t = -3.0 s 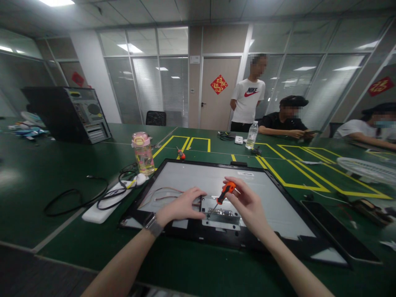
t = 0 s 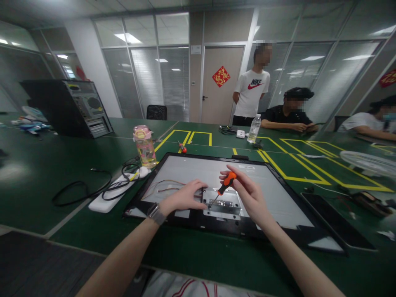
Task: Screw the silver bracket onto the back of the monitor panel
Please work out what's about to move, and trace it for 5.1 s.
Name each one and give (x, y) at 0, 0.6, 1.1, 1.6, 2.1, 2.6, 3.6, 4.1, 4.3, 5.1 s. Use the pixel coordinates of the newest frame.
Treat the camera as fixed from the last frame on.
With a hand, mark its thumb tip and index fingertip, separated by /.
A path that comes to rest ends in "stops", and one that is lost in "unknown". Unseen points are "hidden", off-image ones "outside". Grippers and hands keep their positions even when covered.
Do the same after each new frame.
orange and black screwdriver: (223, 187) (224, 188) (224, 188) (225, 188) (226, 190) (225, 189) (247, 182) (244, 184) (244, 184) (241, 192)
right hand: (234, 181)/(228, 167) (235, 181)/(228, 168) (235, 181)/(229, 167) (233, 181)/(230, 167) (231, 184)/(227, 172) (230, 185)/(228, 168) (249, 169)/(252, 163) (244, 173)/(247, 165) (243, 173)/(246, 165) (238, 181)/(240, 176)

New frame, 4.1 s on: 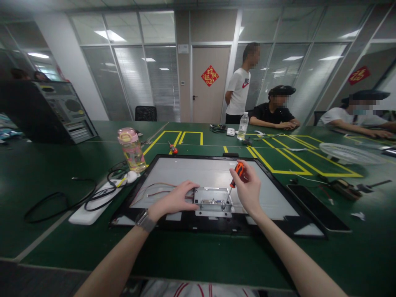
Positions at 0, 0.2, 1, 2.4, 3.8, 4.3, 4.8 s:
orange and black screwdriver: (234, 181) (233, 181) (230, 190) (232, 188) (231, 187) stops
right hand: (233, 170)/(236, 163) (232, 171)/(235, 163) (227, 180)/(229, 174) (239, 173)/(233, 170) (239, 172)/(230, 168) (240, 171)/(233, 169) (240, 170)/(232, 165)

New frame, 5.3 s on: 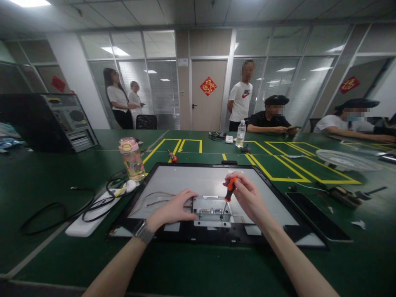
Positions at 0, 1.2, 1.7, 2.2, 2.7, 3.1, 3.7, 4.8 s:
right hand: (236, 180)/(231, 178) (234, 190)/(225, 182) (229, 187)/(228, 179) (234, 183)/(228, 176) (234, 183)/(227, 172) (233, 182)/(227, 172) (234, 184)/(228, 177) (231, 185)/(227, 175)

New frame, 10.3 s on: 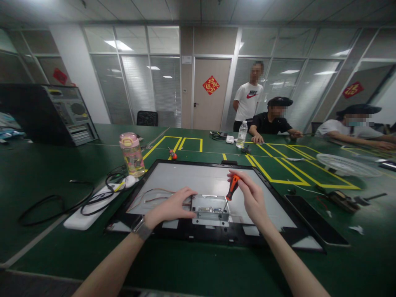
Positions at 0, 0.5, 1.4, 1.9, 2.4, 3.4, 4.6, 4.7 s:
orange and black screwdriver: (230, 193) (230, 194) (229, 194) (230, 195) (230, 195) (228, 193) (220, 192) (219, 193)
right hand: (238, 180)/(230, 173) (234, 183)/(230, 176) (239, 179)/(231, 176) (238, 182)/(233, 177) (239, 179)/(233, 178) (233, 182)/(230, 175) (227, 186)/(230, 174) (225, 186)/(227, 175)

